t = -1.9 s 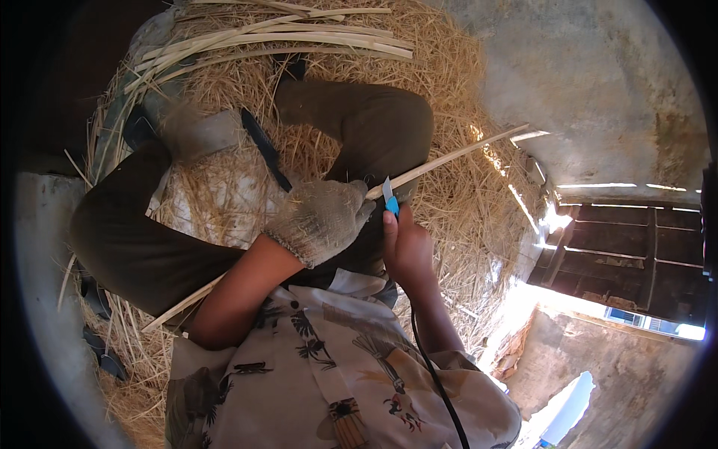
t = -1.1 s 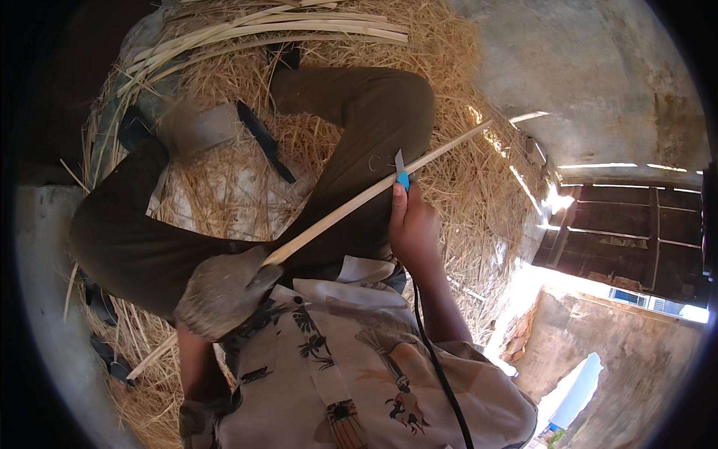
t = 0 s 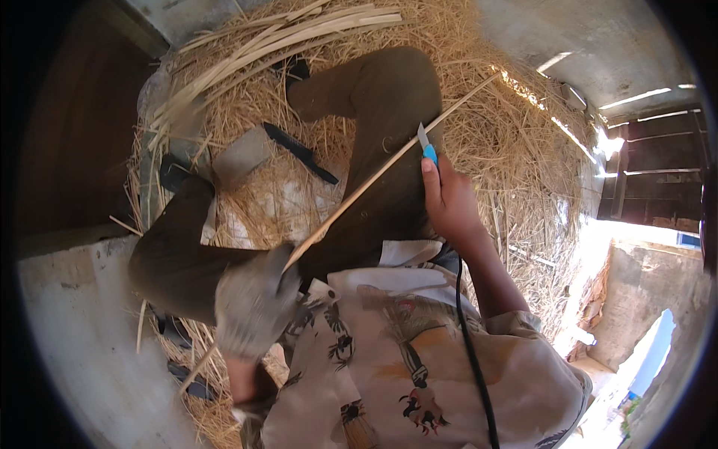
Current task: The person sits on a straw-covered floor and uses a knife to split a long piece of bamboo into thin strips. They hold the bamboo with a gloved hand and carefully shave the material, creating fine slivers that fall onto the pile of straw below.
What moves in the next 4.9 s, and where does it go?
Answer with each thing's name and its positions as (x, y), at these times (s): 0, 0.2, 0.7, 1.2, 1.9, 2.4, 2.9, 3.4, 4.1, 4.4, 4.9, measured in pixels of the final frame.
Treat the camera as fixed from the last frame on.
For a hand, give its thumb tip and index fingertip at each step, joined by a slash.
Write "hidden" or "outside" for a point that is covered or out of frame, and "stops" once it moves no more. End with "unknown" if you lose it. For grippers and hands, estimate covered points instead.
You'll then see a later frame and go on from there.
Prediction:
long bamboo strip: (328, 223) (364, 179) (397, 157) (397, 157) (368, 183) (326, 221) (315, 237) (307, 250) (350, 179) (389, 161) (396, 159)
small blue-handled knife: (430, 153) (426, 148) (418, 162) (423, 161) (428, 157) (432, 149) (437, 147) (438, 146) (428, 161) (426, 160) (421, 164)
left hand: (293, 269)/(286, 255) (349, 202)/(347, 188) (380, 181)/(376, 172) (381, 183)/(379, 173) (350, 207)/(347, 201) (288, 266)/(284, 247) (212, 363)/(209, 342) (203, 388)/(197, 365) (330, 207)/(329, 185) (380, 175)/(366, 174) (383, 171)/(370, 172)
right hand: (426, 164)/(435, 177) (422, 161)/(432, 174) (414, 174)/(432, 182) (419, 174)/(433, 184) (424, 166)/(432, 180) (425, 162)/(432, 179) (433, 156)/(436, 175) (435, 156)/(436, 177) (424, 171)/(430, 181) (421, 172)/(436, 187) (417, 176)/(435, 186)

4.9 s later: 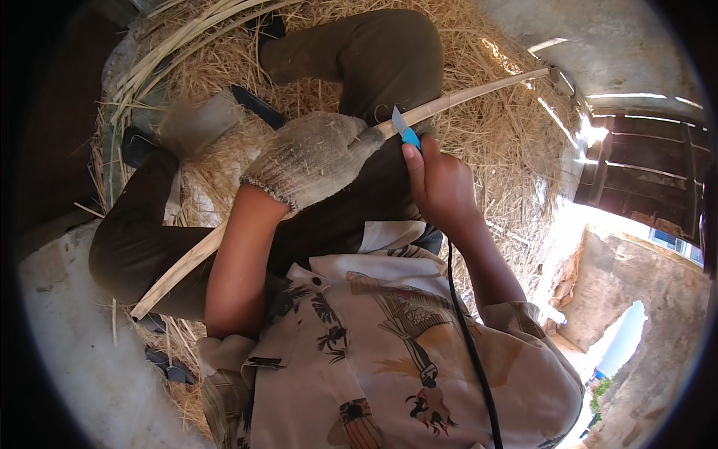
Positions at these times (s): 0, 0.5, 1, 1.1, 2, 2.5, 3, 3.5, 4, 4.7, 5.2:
long bamboo strip: (384, 130) (386, 130) (366, 144) (358, 152) (289, 219) (286, 224) (59, 184) (295, 159) (386, 99) (382, 108) (348, 141)
small blue-handled knife: (409, 137) (409, 134) (404, 134) (407, 133) (414, 125) (414, 125) (429, 127) (495, 120) (422, 112) (419, 113) (409, 114)
left hand: (369, 143)/(352, 142) (372, 145)/(365, 144) (342, 170)/(341, 158) (338, 174)/(332, 166) (209, 327)/(198, 327) (186, 386)/(183, 378) (139, 417)/(149, 410) (272, 200)/(264, 188) (367, 123)/(361, 114) (360, 136)/(357, 126) (332, 168)/(328, 152)
right hand: (405, 150)/(423, 162) (404, 145)/(421, 160) (399, 145)/(418, 160) (401, 143)/(419, 158) (409, 135)/(420, 152) (408, 136)/(418, 154) (424, 139)/(421, 152) (482, 129)/(466, 140) (420, 123)/(429, 139) (409, 124)/(426, 140) (406, 121)/(420, 141)

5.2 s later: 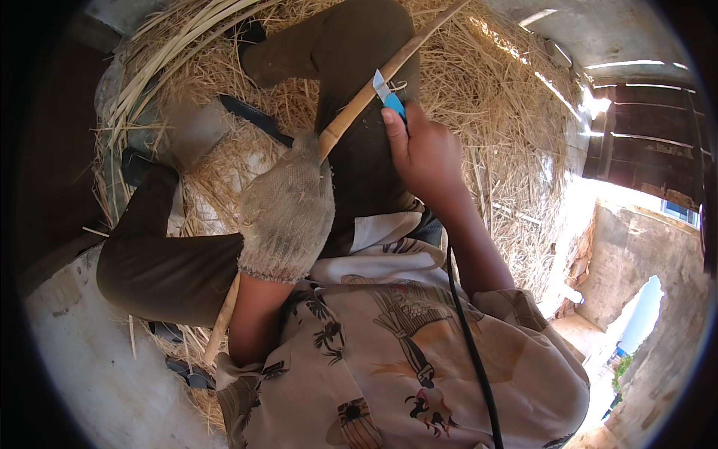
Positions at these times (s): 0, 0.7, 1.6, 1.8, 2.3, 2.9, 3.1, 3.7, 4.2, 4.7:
long bamboo strip: (330, 138) (316, 168) (340, 149) (320, 175) (270, 212) (290, 182) (306, 160) (295, 185) (273, 205) (262, 212)
left hand: (316, 167)/(310, 152) (307, 194)/(301, 185) (329, 175)/(321, 170) (304, 209)/(296, 201) (219, 295)/(210, 275) (262, 236)/(248, 223) (286, 203)/(263, 210) (264, 241)/(249, 243) (228, 295)/(217, 297) (198, 361)/(197, 353)
right hand: (390, 111)/(408, 130) (397, 113)/(413, 131) (385, 127)/(409, 138) (385, 123)/(407, 134) (387, 118)/(409, 134) (388, 120)/(407, 138) (388, 119)/(409, 136) (381, 120)/(407, 138) stops

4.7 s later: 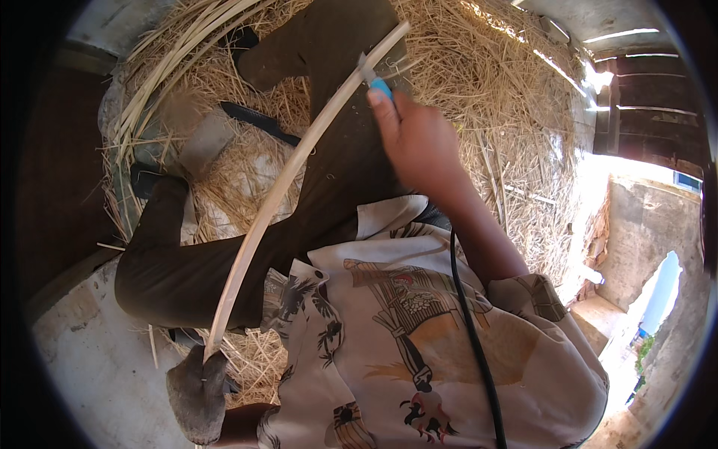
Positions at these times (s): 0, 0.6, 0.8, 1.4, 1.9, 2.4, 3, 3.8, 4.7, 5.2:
long bamboo strip: (267, 211) (212, 203) (123, 209) (307, 129) (358, 111) (355, 111) (353, 113) (363, 115) (338, 134) (336, 133)
small blue-handled knife: (379, 86) (399, 72) (414, 81) (455, 67) (408, 102) (430, 77) (416, 82) (465, 58) (437, 65) (428, 67)
left hand: (213, 363)/(213, 356) (197, 406)/(202, 404) (195, 404)/(203, 398) (303, 152)/(291, 151) (346, 138)/(336, 131) (352, 135)/(336, 135) (351, 136)/(334, 135) (357, 138)/(342, 136) (337, 148)/(317, 161) (338, 149)/(316, 159)
right hand: (369, 102)/(394, 121) (394, 85)/(404, 112) (406, 93)/(409, 113) (450, 79)/(434, 86) (406, 109)/(425, 115) (427, 89)/(441, 101) (412, 100)/(425, 108) (459, 71)/(463, 86) (429, 72)/(442, 80) (419, 79)/(438, 88)

